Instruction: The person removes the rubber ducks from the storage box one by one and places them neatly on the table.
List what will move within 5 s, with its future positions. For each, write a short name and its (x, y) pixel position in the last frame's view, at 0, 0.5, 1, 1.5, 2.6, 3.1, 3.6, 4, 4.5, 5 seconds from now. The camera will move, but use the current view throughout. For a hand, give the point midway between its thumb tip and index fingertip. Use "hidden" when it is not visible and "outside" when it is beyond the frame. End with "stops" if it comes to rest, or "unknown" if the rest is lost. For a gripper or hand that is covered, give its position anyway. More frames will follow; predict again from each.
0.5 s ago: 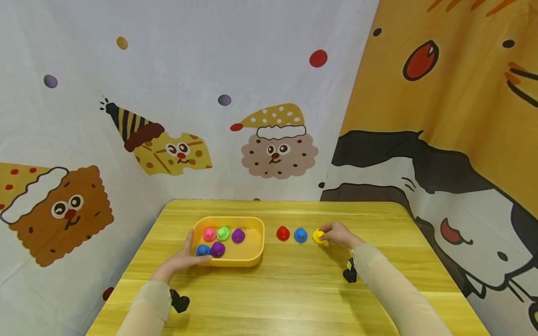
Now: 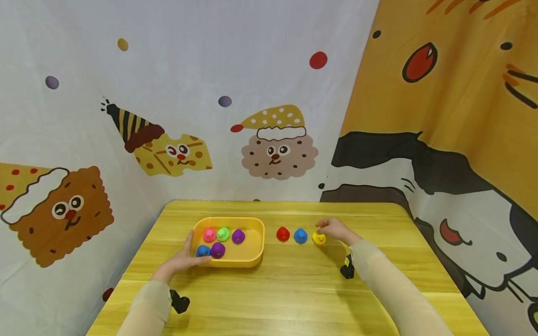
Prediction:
right hand: (318, 230) (296, 219) (266, 215) (247, 219) (236, 234) stops

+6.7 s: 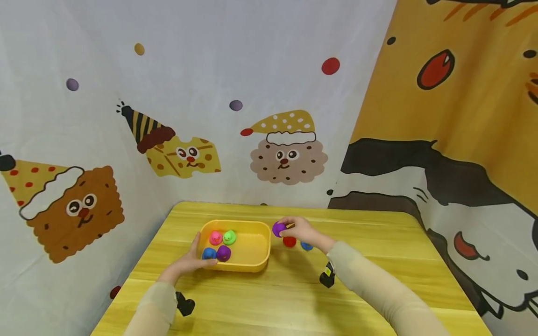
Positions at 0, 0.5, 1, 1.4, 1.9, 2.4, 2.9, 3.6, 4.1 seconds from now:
purple rubber duck: (279, 230) (296, 226) (314, 225) (328, 228) (340, 233) (345, 240) (346, 245) stops
right hand: (279, 230) (297, 227) (316, 225) (330, 228) (343, 233) (347, 241) (347, 245) (346, 247) (344, 239)

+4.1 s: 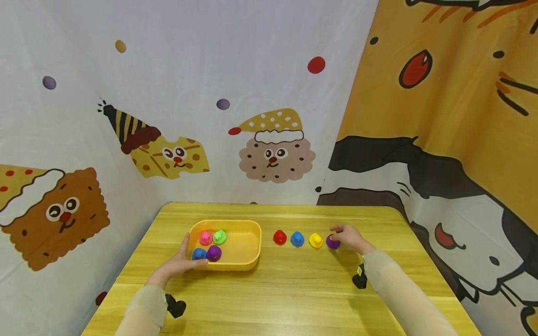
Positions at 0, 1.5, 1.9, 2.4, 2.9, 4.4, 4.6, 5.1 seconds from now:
purple rubber duck: (214, 253) (214, 253) (214, 253) (214, 253) (214, 253) (216, 252) (217, 248) (227, 239)
right hand: (332, 235) (248, 222) (234, 227) (228, 232) (218, 246) (215, 253) (216, 249) (228, 240)

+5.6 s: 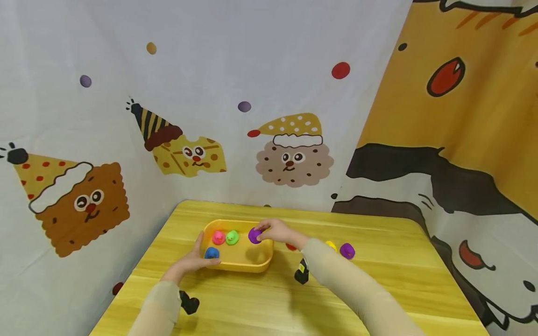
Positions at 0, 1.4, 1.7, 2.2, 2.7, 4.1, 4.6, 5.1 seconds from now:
purple rubber duck: (255, 235) (291, 253) (292, 257) stops
right hand: (257, 236) (292, 254) (293, 257) (293, 261) (293, 263) (264, 234) (244, 232) (234, 235)

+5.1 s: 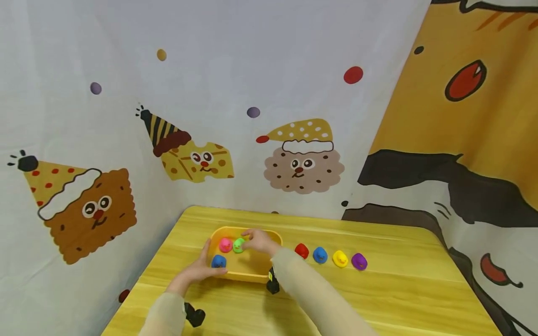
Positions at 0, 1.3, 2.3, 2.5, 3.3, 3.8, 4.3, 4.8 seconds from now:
green rubber duck: (240, 245) (240, 248) (241, 251) (241, 249) (249, 251) (256, 252) (270, 253) (280, 255)
right hand: (241, 243) (238, 250) (240, 252) (241, 251) (248, 253) (256, 255) (269, 256) (280, 256)

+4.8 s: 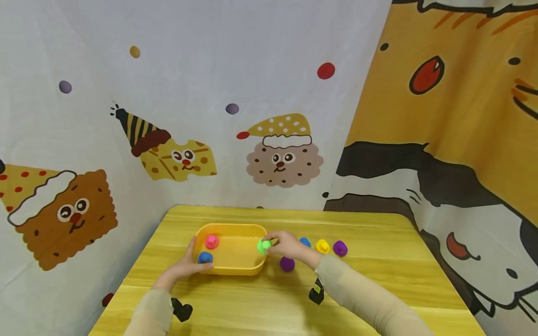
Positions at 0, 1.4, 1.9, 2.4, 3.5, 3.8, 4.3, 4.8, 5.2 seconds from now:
green rubber duck: (264, 246) (293, 251) (303, 261) (305, 265) (306, 265) (306, 265) (306, 265) hidden hidden
right hand: (264, 248) (294, 253) (304, 263) (306, 267) (307, 260) (299, 250) (270, 241) (243, 238) (226, 244)

